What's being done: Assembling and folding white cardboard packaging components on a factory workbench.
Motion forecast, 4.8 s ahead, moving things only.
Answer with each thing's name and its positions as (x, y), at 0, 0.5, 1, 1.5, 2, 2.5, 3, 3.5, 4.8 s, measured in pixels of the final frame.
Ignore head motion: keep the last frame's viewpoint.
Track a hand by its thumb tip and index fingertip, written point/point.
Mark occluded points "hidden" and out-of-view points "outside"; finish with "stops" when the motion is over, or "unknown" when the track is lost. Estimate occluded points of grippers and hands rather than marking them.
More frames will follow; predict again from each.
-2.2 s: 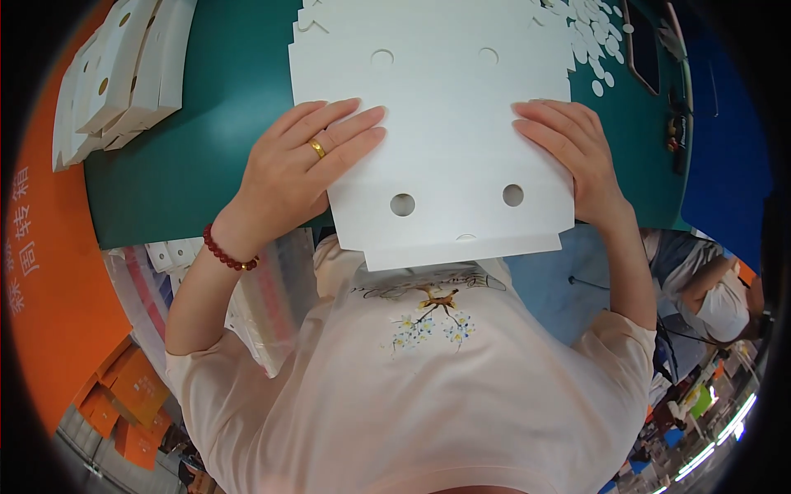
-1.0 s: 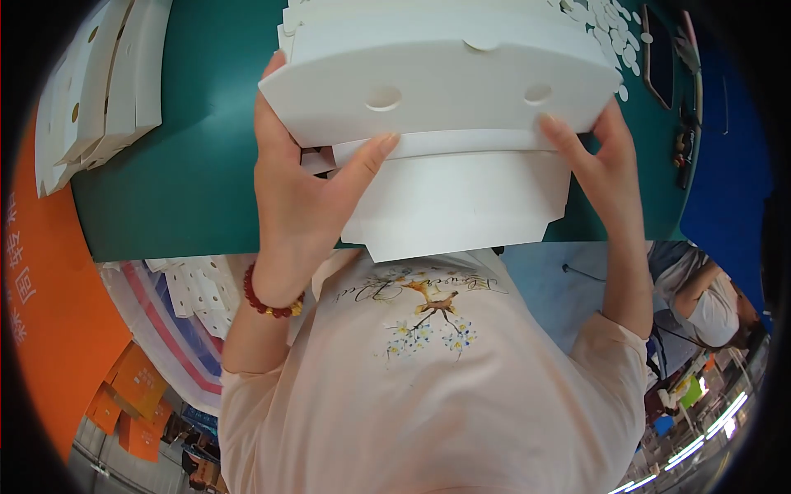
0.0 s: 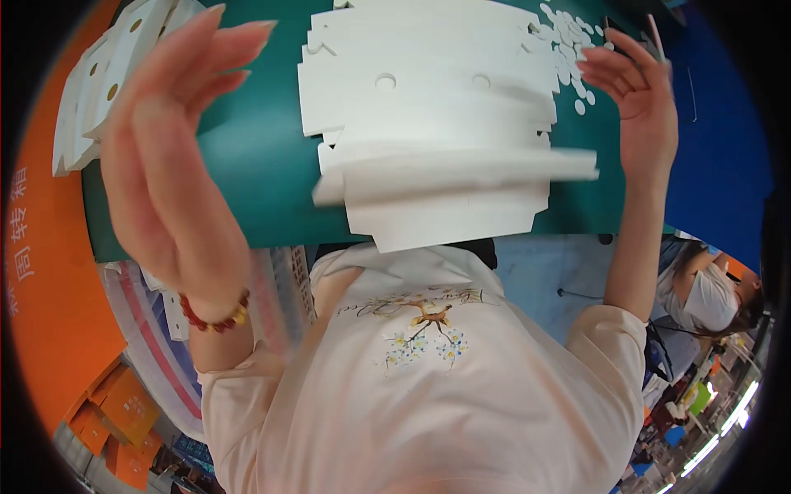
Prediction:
stack of white cardboard box blanks with holes: (435, 136) (433, 123) (433, 134) (434, 139) (433, 158) (457, 187) (436, 186) (434, 143) (435, 150)
left hand: (238, 115)/(237, 17) (372, 53)/(371, 18) (382, 59)/(380, 31) (381, 88)/(392, 62) (399, 154)/(416, 66) (401, 152)/(427, 110) (406, 230)/(434, 173) (319, 103)/(314, 105) (379, 105)/(352, 115)
right hand: (653, 68)/(603, 33) (463, 50)/(449, 17) (471, 58)/(467, 26) (481, 78)/(474, 57) (470, 146)/(448, 64) (496, 134)/(489, 111) (468, 224)/(455, 169) (531, 85)/(538, 60) (521, 114)/(528, 100)

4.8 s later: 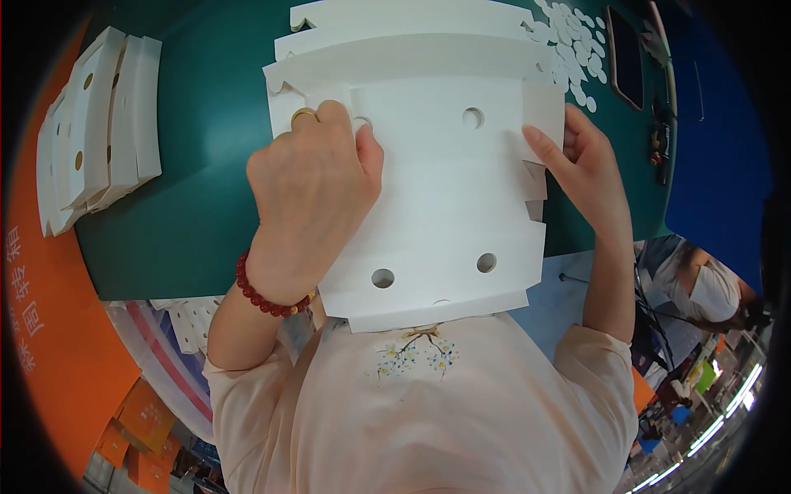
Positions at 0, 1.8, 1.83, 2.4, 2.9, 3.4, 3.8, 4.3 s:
stack of white cardboard box blanks with holes: (423, 179) (424, 175) (422, 174) (419, 163) (424, 165) (415, 156) (415, 156) (408, 150)
left hand: (359, 132)/(330, 149) (290, 58)/(270, 71) (293, 60)/(271, 71) (301, 64)/(269, 75) (355, 40)/(309, 75) (256, 34)/(250, 84) (283, 214)/(259, 187) (303, 203)/(283, 177)
right hand: (519, 132)/(529, 112) (560, 40)/(551, 42) (545, 43)/(540, 41) (505, 58)/(532, 64) (470, 30)/(515, 62) (567, 7)/(551, 34) (550, 177)/(548, 150) (537, 159)/(533, 139)

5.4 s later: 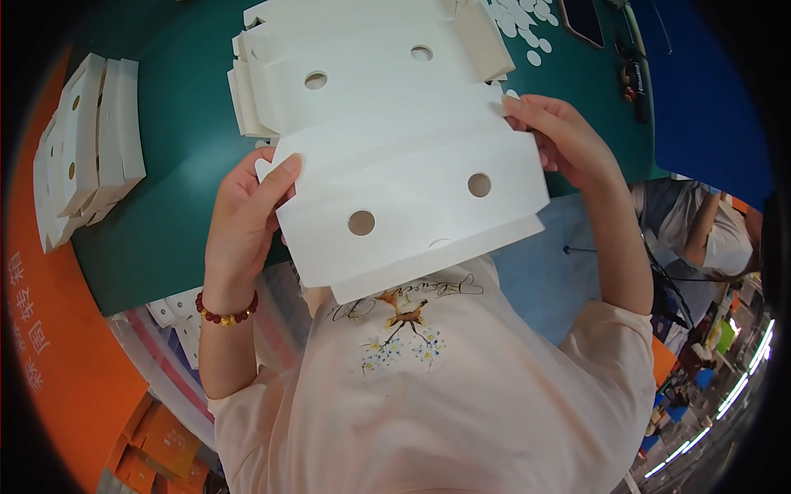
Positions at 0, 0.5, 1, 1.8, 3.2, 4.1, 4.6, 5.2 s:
stack of white cardboard box blanks with holes: (393, 130) (386, 131) (381, 128) (370, 130) (368, 136) (350, 133) (361, 27) outside
left hand: (291, 157)/(293, 161) (295, 160)/(266, 198) (350, 155)/(310, 184) (304, 251)/(314, 271) (347, 220)/(323, 271) (343, 260)/(353, 241) (335, 174)/(344, 150) (325, 46)/(297, 40)
right hand: (503, 102)/(505, 129) (498, 119)/(513, 128) (434, 126)/(487, 135) (524, 175)/(516, 163) (453, 185)/(491, 213) (520, 98)/(520, 76) outside outside

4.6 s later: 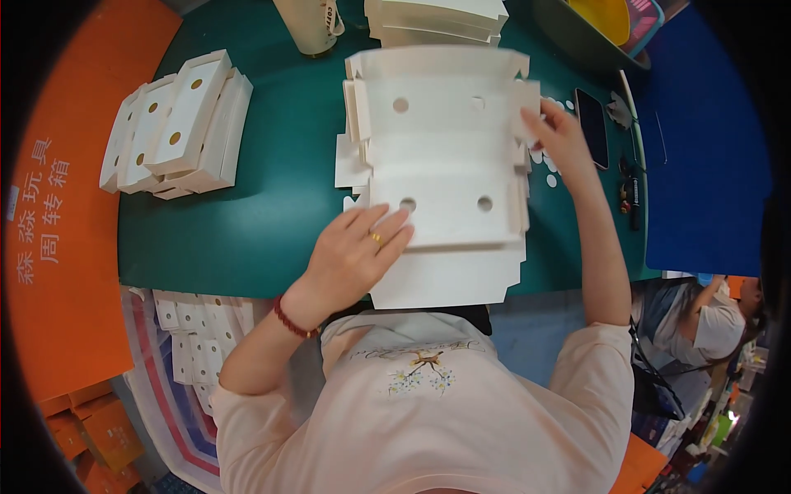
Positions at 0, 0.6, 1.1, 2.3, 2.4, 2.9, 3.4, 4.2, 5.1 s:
stack of white cardboard box blanks with holes: (442, 146) (438, 79) stops
single creased white cardboard box blank: hidden hidden hidden (431, 208) (454, 208) (471, 240) (445, 236) (451, 236) (455, 234)
left hand: (392, 246)/(405, 229) (405, 147)/(385, 134) (400, 147)/(377, 132) (363, 342)/(368, 326) (363, 234)/(353, 199) (427, 311)/(448, 298) (422, 292)/(428, 279) (431, 264)/(445, 253) (444, 265)/(443, 242)
right hand: (518, 112)/(516, 108) (506, 59)/(510, 60) (545, 77)/(540, 77) (554, 261)/(547, 254) (572, 211)/(571, 193) (469, 234)/(479, 144) (477, 290)/(490, 229) (485, 277)/(486, 251) (494, 265)/(503, 210)

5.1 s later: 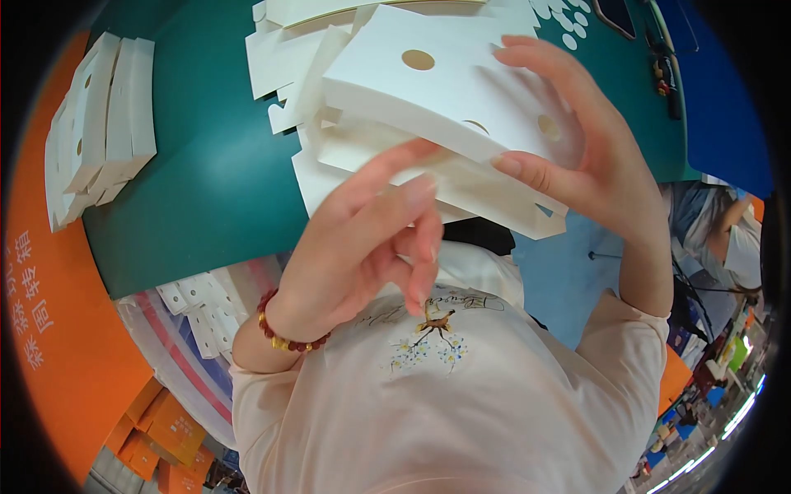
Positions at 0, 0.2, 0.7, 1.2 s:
left hand: (427, 170)/(426, 132) (458, 146)/(469, 160) (455, 145)/(484, 140) (418, 233)/(429, 204)
right hand: (509, 158)/(510, 73) (508, 172)/(493, 69) (499, 166)/(480, 108) (500, 136)/(496, 127)

